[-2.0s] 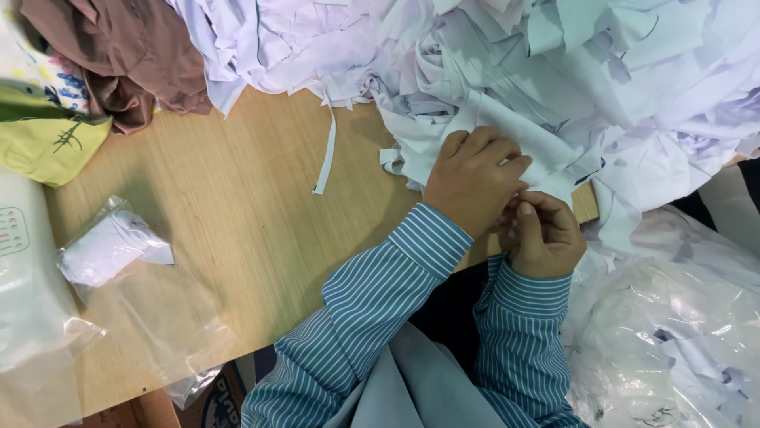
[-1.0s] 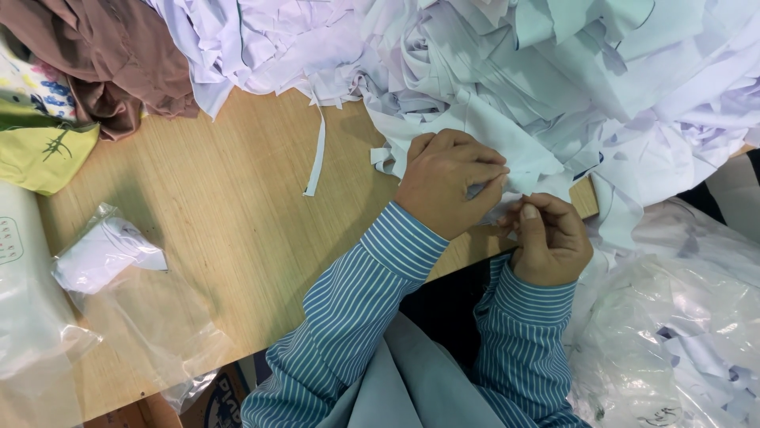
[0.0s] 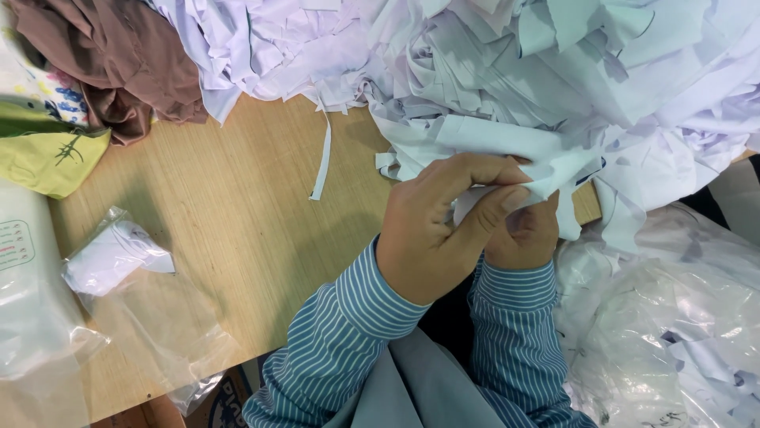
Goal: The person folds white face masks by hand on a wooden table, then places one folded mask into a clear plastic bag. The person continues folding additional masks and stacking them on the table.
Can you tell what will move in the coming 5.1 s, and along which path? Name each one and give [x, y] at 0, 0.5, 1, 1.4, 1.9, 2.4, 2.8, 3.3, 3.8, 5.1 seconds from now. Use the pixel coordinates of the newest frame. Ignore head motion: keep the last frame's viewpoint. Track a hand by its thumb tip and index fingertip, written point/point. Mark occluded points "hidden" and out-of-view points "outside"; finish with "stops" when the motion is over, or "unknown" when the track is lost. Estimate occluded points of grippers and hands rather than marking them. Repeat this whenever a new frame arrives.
white half-round fabric mask piece: [528, 181] [487, 211] [356, 240] [313, 243] [293, 257] stops
white half-round fabric mask piece: hidden hidden hidden hidden hidden hidden hidden hidden [526, 150] [489, 131]
left hand: [515, 193]/[520, 180] [425, 166]/[447, 164] [267, 243]/[287, 244] [275, 260]/[243, 239] [248, 260]/[221, 245] [319, 294]/[309, 296] [313, 299]/[311, 294] [342, 277]/[339, 268] [511, 150]/[510, 127] [479, 144]/[476, 144]
right hand: [510, 194]/[521, 178] [566, 223]/[533, 166] [423, 221]/[425, 218] [364, 227]/[377, 186] [358, 250]/[354, 219] [352, 244]/[345, 218] [354, 248]/[350, 220] [358, 242]/[351, 220] [549, 190]/[548, 184] [511, 166]/[520, 150]

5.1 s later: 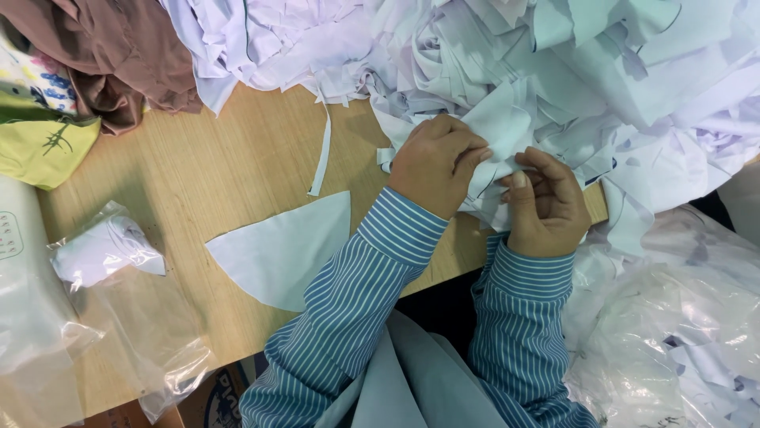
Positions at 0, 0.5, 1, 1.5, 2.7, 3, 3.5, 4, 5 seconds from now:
white half-round fabric mask piece: [496, 133] [513, 133] [493, 152] [471, 172] [298, 255] [302, 257] [302, 255] [293, 252] [276, 262]
left hand: [486, 147]/[482, 146] [503, 141]/[511, 144] [455, 116]/[477, 121] [430, 123]/[453, 135] [256, 277]/[233, 247] [247, 294]/[219, 261] [240, 286]/[216, 259] [307, 285]/[301, 275] [530, 182]/[514, 169]
right hand: [518, 171]/[528, 154] [499, 161]/[525, 139] [510, 158]/[529, 142] [585, 186]/[583, 161] [343, 239]/[338, 194] [367, 243]/[364, 205] [362, 249]/[357, 225] [332, 278]/[322, 264] [561, 199]/[550, 197]

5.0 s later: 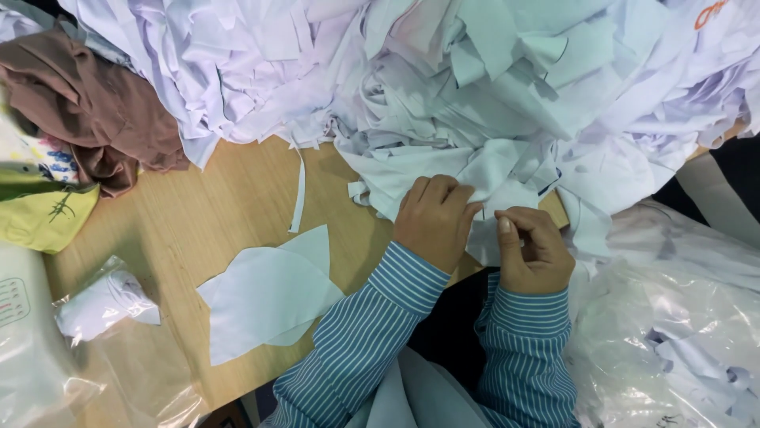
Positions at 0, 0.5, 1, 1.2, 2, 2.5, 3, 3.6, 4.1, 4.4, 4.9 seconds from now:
white half-round fabric mask piece: [499, 184] [496, 179] [495, 173] [468, 173] [458, 168] [454, 167] [414, 188] [402, 251] [319, 287] [294, 302] [270, 299]
left hand: [480, 201]/[465, 191] [470, 176]/[480, 181] [480, 185]/[474, 177] [439, 161]/[434, 146] [452, 179]/[447, 179] [427, 168]/[433, 160] [375, 176]/[392, 157] [405, 247]/[398, 236] [236, 299]/[254, 310] [212, 325]/[228, 349] [216, 300]/[215, 304]
right hand: [507, 213]/[498, 212] [496, 204]/[501, 190] [513, 203]/[509, 182] [511, 201]/[505, 183] [494, 200]/[490, 191] [441, 213]/[459, 180] [489, 207]/[489, 173] [434, 258]/[429, 205] [393, 267]/[402, 254] [360, 268]/[373, 252] [313, 251]/[318, 245]

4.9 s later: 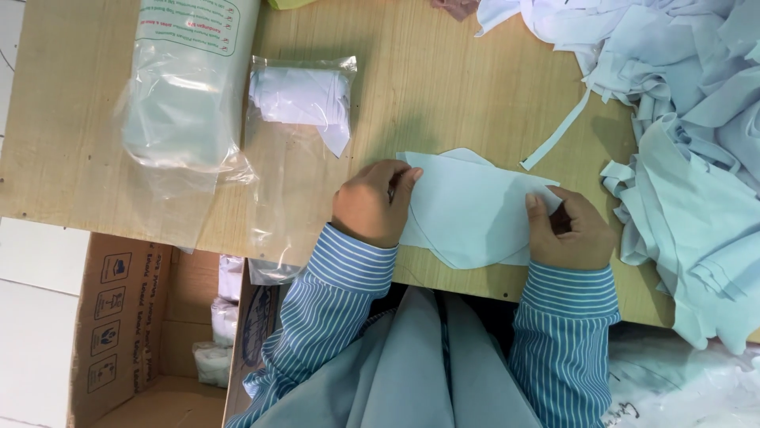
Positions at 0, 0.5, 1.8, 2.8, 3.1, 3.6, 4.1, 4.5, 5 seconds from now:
left hand: [415, 171]/[405, 172] [404, 165]/[399, 157] [404, 166]/[404, 156] [467, 257]/[452, 247] [457, 255]/[453, 259] [463, 259]/[459, 250] [459, 255]/[457, 248] [454, 250]/[455, 249] [461, 260]/[459, 258]
right hand: [537, 192]/[545, 190] [543, 199]/[548, 193] [550, 202]/[560, 197] [565, 197]/[567, 195] [536, 196]/[551, 181] [538, 190]/[544, 188] stops

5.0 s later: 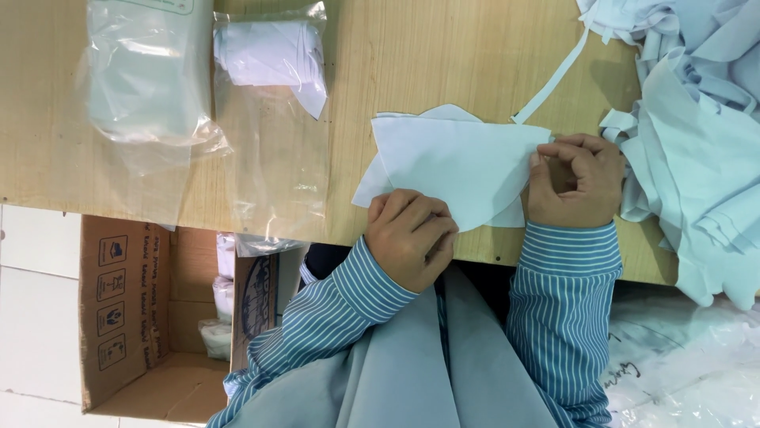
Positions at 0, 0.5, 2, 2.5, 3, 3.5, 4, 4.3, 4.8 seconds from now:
white half-round fabric mask piece: hidden hidden outside outside outside outside [756, 239] [649, 242] [502, 238]
left hand: [451, 230]/[449, 227] [466, 230]/[458, 229] outside outside outside [741, 132]/[733, 143] [685, 200]/[700, 206] [608, 218]/[594, 196] [435, 224]/[468, 222]
right hand: [536, 153]/[545, 150] [528, 170]/[526, 162] outside outside [749, 235]/outside outside outside [676, 255]/[678, 242] [553, 234]/[566, 216]

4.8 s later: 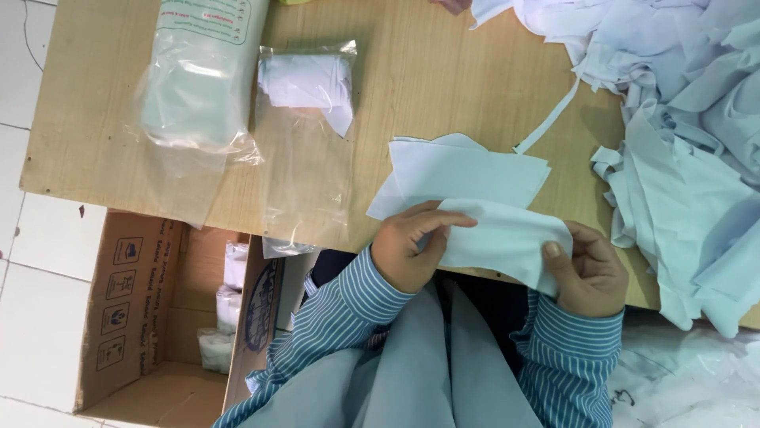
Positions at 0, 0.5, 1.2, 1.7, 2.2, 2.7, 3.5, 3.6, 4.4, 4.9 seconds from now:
white half-round fabric mask piece: [501, 240] [458, 183] [454, 185] stops
white half-round fabric mask piece: hidden hidden hidden hidden hidden outside [759, 220] outside [712, 211] [729, 211]
left hand: [441, 224]/[471, 221] [412, 187]/[411, 149] [391, 187]/[388, 153] [453, 223]/[459, 207] [506, 220]/[512, 213] [743, 272]/[751, 265] [756, 233]/[739, 226] outside/[747, 233] [690, 162]/[688, 189] [730, 202]/[728, 181]
right hand: [548, 242]/[560, 228] [516, 191]/[538, 165] [516, 200]/[532, 176] [482, 228]/[482, 209] [688, 252]/[691, 246] [717, 257]/outside [744, 254]/[752, 251] [745, 257]/outside outside outside

